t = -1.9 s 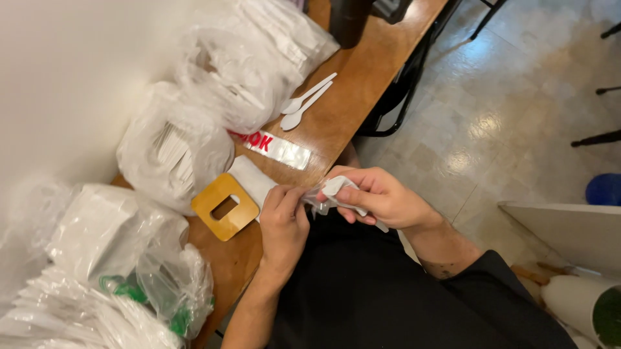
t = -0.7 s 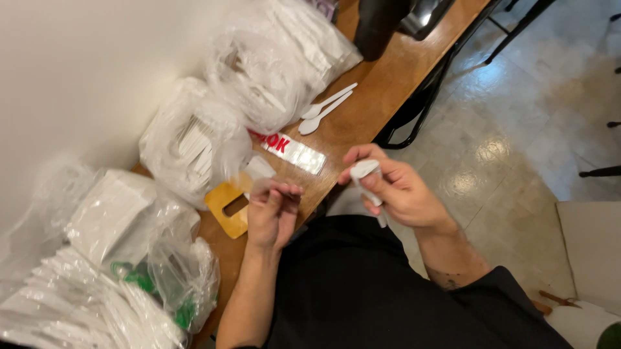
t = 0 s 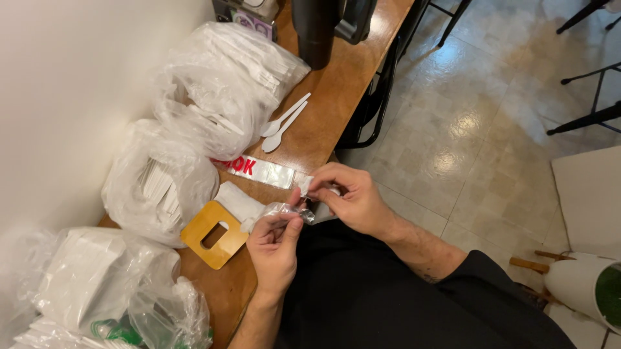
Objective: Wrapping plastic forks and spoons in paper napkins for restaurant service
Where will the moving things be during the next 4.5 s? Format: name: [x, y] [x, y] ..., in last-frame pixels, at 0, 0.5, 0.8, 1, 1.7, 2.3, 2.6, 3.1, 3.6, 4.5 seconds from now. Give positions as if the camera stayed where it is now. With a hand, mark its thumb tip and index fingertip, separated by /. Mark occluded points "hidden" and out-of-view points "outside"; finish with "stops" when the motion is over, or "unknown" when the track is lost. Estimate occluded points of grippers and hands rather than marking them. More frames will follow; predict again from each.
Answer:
napkin-wrapped plastic cutlery set: [312, 188] [332, 192] [330, 200] [320, 201] [315, 198] [310, 202] [308, 200] [277, 196] [264, 198] [264, 191]
clear plastic sleeve: [286, 211] [280, 205] [262, 195] [253, 194] [263, 192] [268, 193] [270, 193] [245, 191] [235, 190] [252, 185]
left hand: [298, 218]/[298, 218] [295, 211]/[295, 209] [276, 197]/[272, 197] [272, 188]/[268, 188] [278, 193]/[274, 190] [296, 200]/[281, 192] [300, 199]/[283, 193] [255, 191]/[247, 187] [257, 195]/[246, 194] [280, 204]/[266, 195]
right hand: [311, 189]/[311, 187] [313, 197]/[319, 190] [313, 209]/[319, 205] [311, 206]/[315, 200] [301, 201]/[306, 186] [297, 205]/[302, 186] [302, 201]/[310, 181] [302, 209]/[296, 203] [298, 209]/[295, 221] [302, 208]/[303, 228]

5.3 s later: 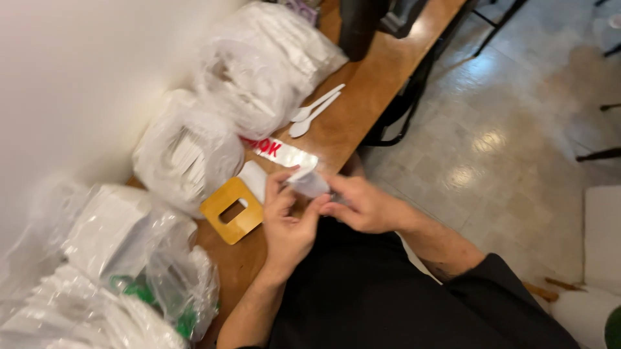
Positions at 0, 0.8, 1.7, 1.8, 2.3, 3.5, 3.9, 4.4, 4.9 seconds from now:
napkin-wrapped plastic cutlery set: [310, 184] [303, 191] [263, 211] [245, 210] [251, 188] [236, 172] [239, 174] [256, 162] [248, 160]
clear plastic sleeve: [309, 182] [299, 190] [260, 210] [243, 209] [248, 186] [236, 172] [239, 174] [256, 162] [248, 160]
left hand: [324, 194]/[314, 190] [322, 201]/[313, 184] [258, 204]/[287, 208] [236, 203]/[266, 206] [225, 183]/[266, 190] [230, 180]/[261, 188] [235, 183]/[264, 180] [285, 187]/[294, 165] [292, 183]/[291, 168]
right hand: [323, 206]/[315, 185] [326, 207]/[334, 215] [297, 224]/[300, 235] [290, 229]/[293, 239] [296, 220]/[299, 238] [309, 209]/[312, 232] [306, 210]/[310, 223] [320, 192]/[318, 216] [309, 195]/[308, 205]

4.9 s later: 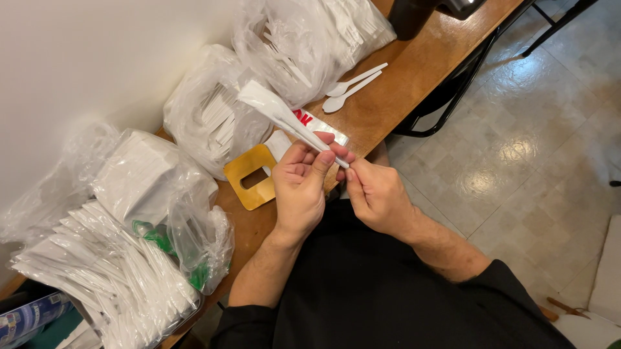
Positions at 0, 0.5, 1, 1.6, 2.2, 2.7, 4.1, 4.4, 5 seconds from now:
napkin-wrapped plastic cutlery set: [289, 121] [295, 125] [295, 130] [264, 155] [276, 176] [282, 195] [276, 213] [265, 208] [349, 148]
clear plastic sleeve: [289, 121] [295, 125] [295, 130] [264, 155] [276, 176] [282, 195] [276, 213] [265, 208] [349, 148]
left hand: [331, 152]/[331, 137] [338, 164]/[336, 150] [349, 169]/[346, 156] [324, 160]/[320, 159] [348, 167]/[343, 168] [354, 172]/[349, 175] [326, 185]/[325, 186] [318, 192]/[319, 197] [322, 192]/[326, 189]
right hand: [346, 167]/[343, 178] [348, 174]/[344, 194] [349, 172]/[342, 192] [350, 179]/[347, 176] [371, 176]/[360, 179] [382, 182]/[365, 174] [336, 179]/[326, 170] [332, 184]/[321, 183] [318, 220]/[316, 215]

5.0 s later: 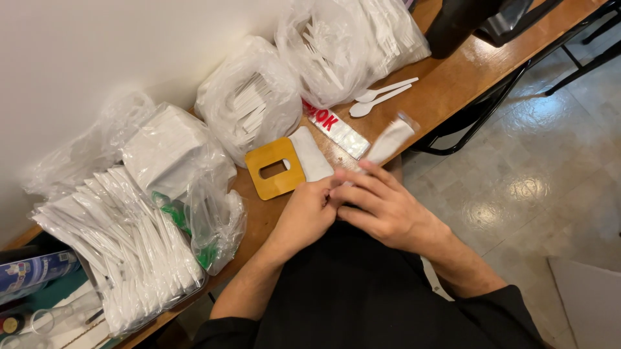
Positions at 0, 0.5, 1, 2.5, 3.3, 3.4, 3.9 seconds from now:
napkin-wrapped plastic cutlery set: [382, 148] [368, 177] hidden [369, 224] [362, 212] [363, 213] hidden
clear plastic sleeve: [382, 148] [368, 177] hidden [369, 224] [362, 212] [363, 213] hidden
left hand: [347, 189]/[351, 186] [349, 184]/[350, 161] [338, 191]/[354, 179] [349, 181]/[336, 179] [344, 179]/[347, 178] [345, 178]/[349, 178] [342, 180]/[345, 184]
right hand: [344, 212]/[342, 209] [354, 185]/[351, 183] [350, 194]/[347, 193] [365, 182]/[359, 186] [356, 181]/[358, 173] [350, 186]/[352, 175] [345, 195]/[353, 190]

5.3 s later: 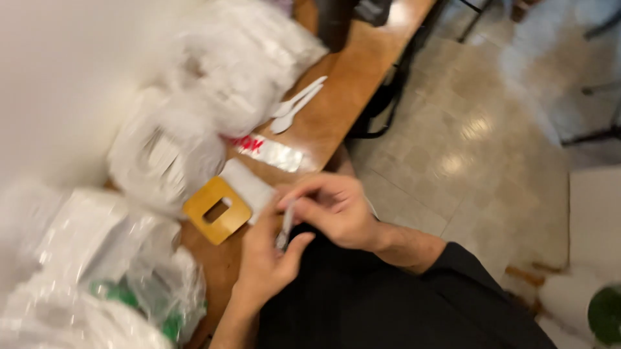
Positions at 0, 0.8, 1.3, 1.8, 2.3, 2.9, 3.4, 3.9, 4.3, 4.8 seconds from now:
napkin-wrapped plastic cutlery set: [286, 225] outside outside hidden hidden hidden hidden hidden hidden hidden
clear plastic sleeve: [286, 225] outside outside hidden hidden hidden hidden hidden hidden hidden
white plastic fork: hidden hidden hidden hidden hidden hidden hidden [232, 90] [222, 90] [231, 153]
white plastic spoon: hidden hidden hidden hidden hidden hidden hidden hidden [138, 153] [99, 181]
left hand: [302, 235]/[279, 197] outside outside unknown
right hand: [292, 206]/[287, 204] [296, 156]/[289, 154] [313, 175]/[307, 169] [313, 178]/[309, 168] [315, 176]/[313, 166] [276, 159]/[264, 152] [240, 105]/[235, 92] [242, 96]/[246, 93] [253, 96]/[247, 99] [240, 160]/[232, 160]

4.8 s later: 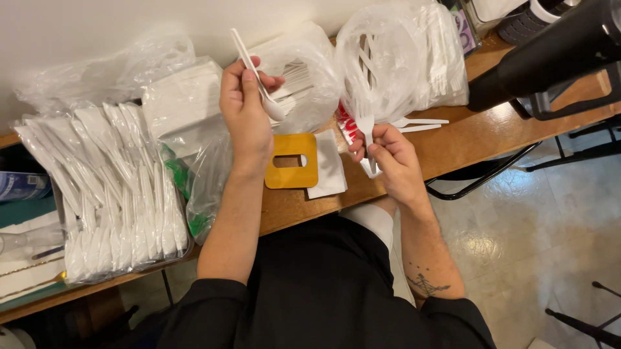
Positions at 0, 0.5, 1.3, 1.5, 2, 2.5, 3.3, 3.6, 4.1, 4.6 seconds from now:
white plastic fork: [368, 134] [338, 151] [344, 165] [383, 153] [381, 140] [322, 174] [323, 168] [318, 167] [332, 165] [346, 160]
white plastic spoon: [257, 78] [332, 134] [340, 154] [342, 159] [341, 159] [317, 179] [320, 170] [316, 168] [329, 166] [346, 161]
left hand: [249, 73]/[258, 64] [341, 146]/[346, 119] [340, 165]/[353, 125] [311, 141]/[353, 158] [318, 163]/[337, 156] [313, 149]/[334, 163] [327, 163]/[335, 157] [325, 167]/[325, 159] [320, 163]/[326, 158] [311, 178]/[301, 155]
right hand: [371, 144]/[363, 139] [344, 159]/[335, 173] [348, 170]/[344, 178] [357, 164]/[367, 153] [367, 139]/[371, 127] [333, 167]/[314, 138] [337, 170]/[316, 130] [336, 171]/[324, 150] [343, 170]/[339, 158] [350, 168]/[348, 162]

